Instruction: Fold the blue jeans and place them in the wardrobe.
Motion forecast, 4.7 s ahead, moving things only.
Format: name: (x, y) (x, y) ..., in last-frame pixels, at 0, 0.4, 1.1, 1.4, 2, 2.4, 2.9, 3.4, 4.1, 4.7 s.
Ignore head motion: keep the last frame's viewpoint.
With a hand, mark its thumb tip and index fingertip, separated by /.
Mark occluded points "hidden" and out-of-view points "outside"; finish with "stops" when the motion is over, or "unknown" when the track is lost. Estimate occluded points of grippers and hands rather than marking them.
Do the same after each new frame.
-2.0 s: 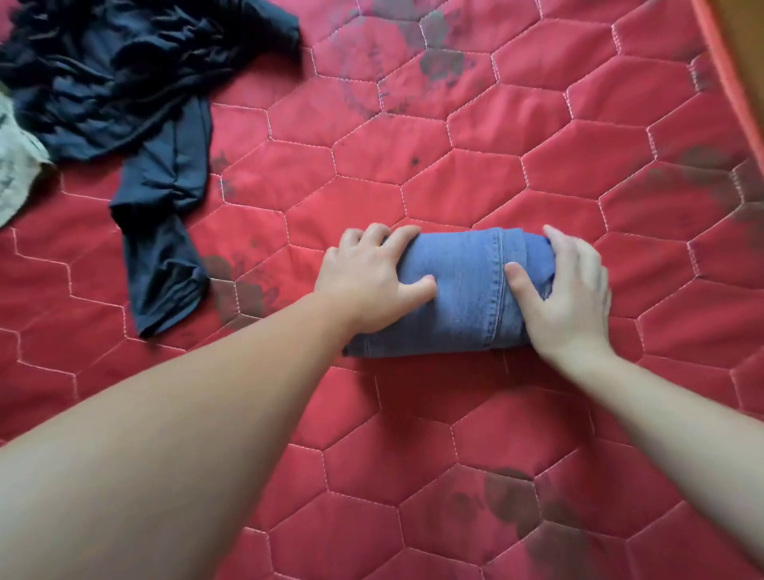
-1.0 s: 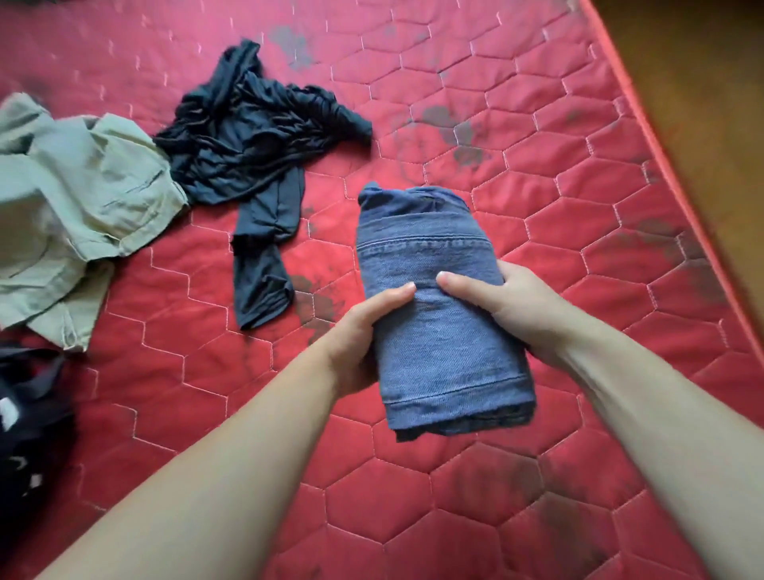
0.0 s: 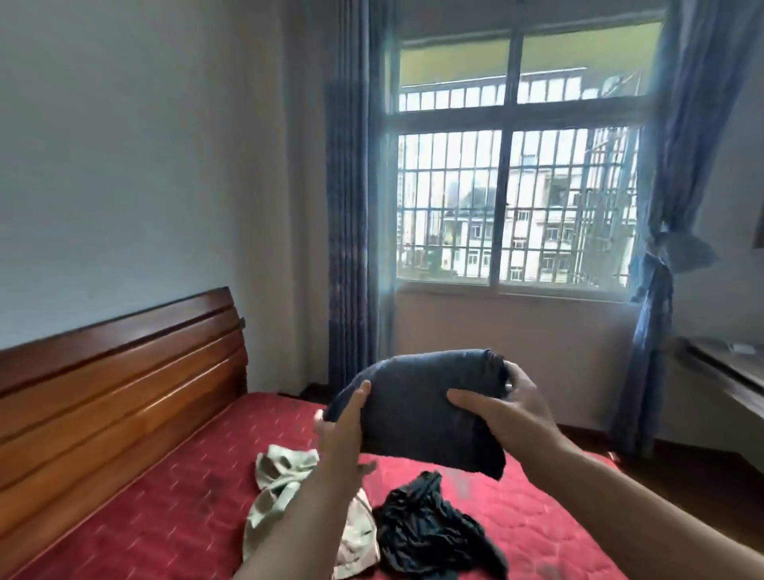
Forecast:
folded blue jeans: (424, 409) (503, 425) hidden hidden hidden hidden hidden hidden hidden hidden
left hand: (373, 378)/(342, 394) (423, 448)/(383, 402) unknown
right hand: (447, 394)/(470, 366) (553, 363)/(525, 314) outside unknown

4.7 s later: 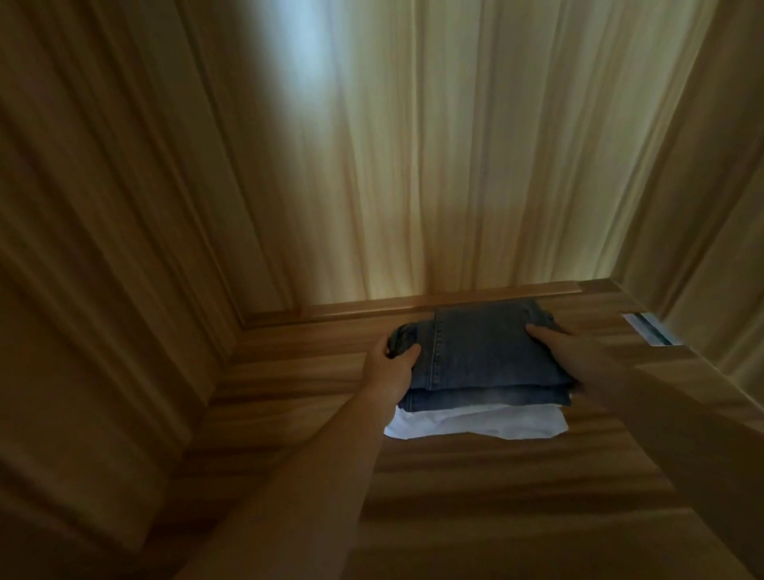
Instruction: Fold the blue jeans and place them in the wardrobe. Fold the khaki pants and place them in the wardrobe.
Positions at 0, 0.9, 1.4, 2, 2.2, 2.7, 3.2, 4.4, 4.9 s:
folded blue jeans: (481, 355) (484, 359) (461, 368) (403, 424) (403, 424) hidden hidden hidden hidden
left hand: (418, 341)/(414, 333) (428, 341)/(425, 317) (493, 380)/(509, 329) unknown
right hand: (516, 315)/(524, 330) (521, 326)/(541, 329) (611, 400)/(651, 323) unknown

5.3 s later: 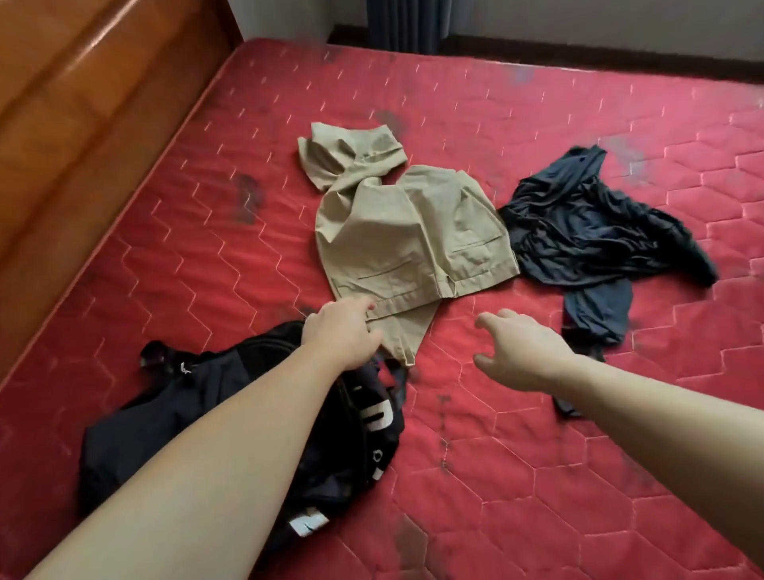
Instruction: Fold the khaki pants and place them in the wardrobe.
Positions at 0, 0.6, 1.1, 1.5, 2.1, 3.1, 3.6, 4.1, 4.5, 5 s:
khaki pants: (406, 237) (411, 237) (413, 252) (521, 303) outside outside hidden hidden hidden hidden
left hand: (374, 327)/(375, 304) (357, 324)/(356, 297) (374, 294)/(375, 303) (539, 194)/(532, 206) unknown
right hand: (472, 352)/(474, 321) (431, 311)/(417, 278) (456, 293)/(460, 307) (634, 263)/(634, 290) unknown

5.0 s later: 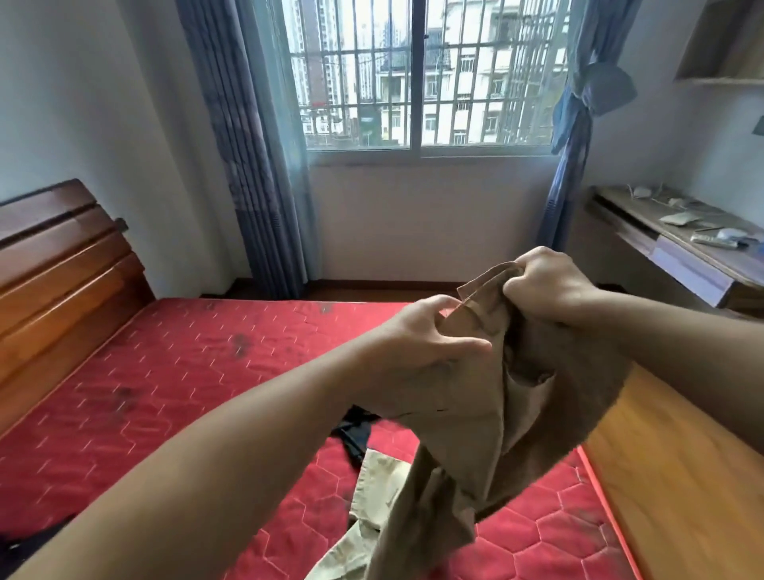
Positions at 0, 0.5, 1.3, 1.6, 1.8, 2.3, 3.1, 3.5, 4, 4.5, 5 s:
khaki pants: (483, 407) (485, 409) (410, 135) (406, 193) (430, 349) (403, 515) (403, 573) (401, 574) (388, 551) (385, 516) (374, 476)
left hand: (486, 347)/(472, 310) (411, 324)/(428, 319) outside (399, 107)/(403, 104) (385, 360)/(392, 355) outside outside outside (325, 544)/(321, 556) (325, 490)/(323, 502) (327, 460)/(316, 473)
right hand: (518, 288)/(514, 296) (523, 361)/(539, 345) (542, 2)/outside (518, 127)/(502, 130) (493, 366)/(476, 368) outside outside outside (365, 567)/(370, 552) (373, 489)/(379, 506) (361, 422)/(372, 434)

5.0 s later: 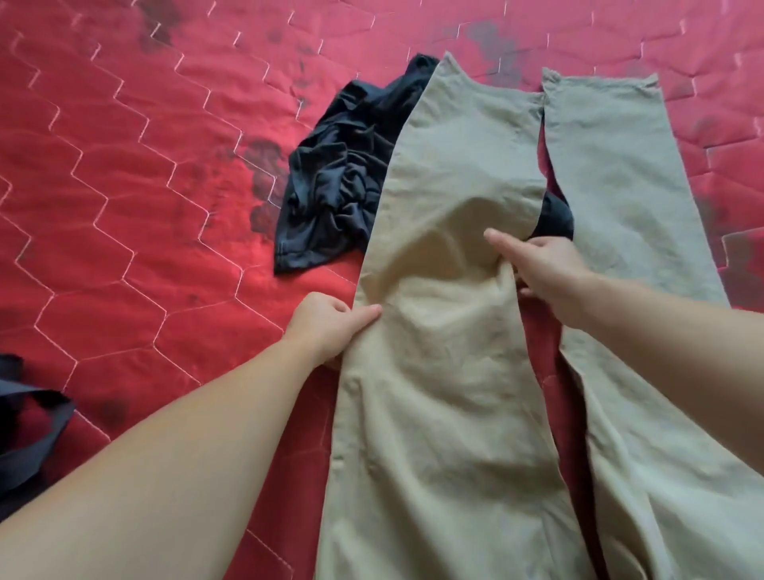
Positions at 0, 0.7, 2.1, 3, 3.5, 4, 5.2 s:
khaki pants: (507, 365) (499, 395) outside outside outside (532, 538) outside
left hand: (382, 307)/(354, 334) (376, 305)/(350, 334) (396, 498)/(387, 476) outside (383, 456)/(389, 447) (359, 307)/(376, 297) outside
right hand: (482, 228)/(496, 257) (503, 175)/(504, 207) outside outside (535, 432)/(516, 436) (483, 300)/(473, 294) outside

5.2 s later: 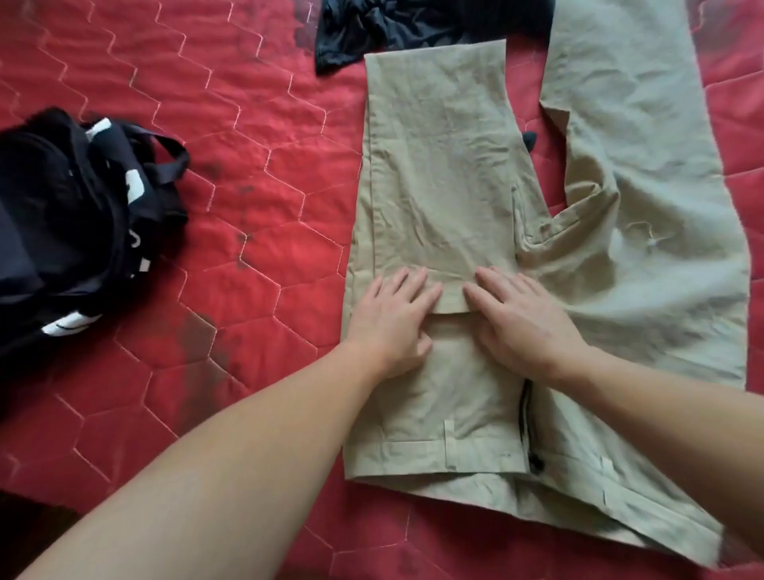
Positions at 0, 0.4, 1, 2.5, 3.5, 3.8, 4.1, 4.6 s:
khaki pants: (537, 263) (527, 300) (535, 316) (597, 218) (610, 227) (586, 237) (598, 246) (586, 299)
left hand: (426, 333)/(439, 278) (381, 354)/(391, 348) (411, 482)/(401, 467) (601, 55)/(611, 37) (671, 83)/(626, 87) (607, 152)/(630, 128) (611, 140)/(610, 121) (642, 196)/(643, 153)
right hand: (483, 327)/(473, 300) (496, 353)/(493, 357) (456, 480)/(464, 459) (703, 64)/(702, 74) (701, 105)/(707, 99) (707, 73)/(695, 71) (700, 134)/(676, 130) (629, 273)/(605, 213)

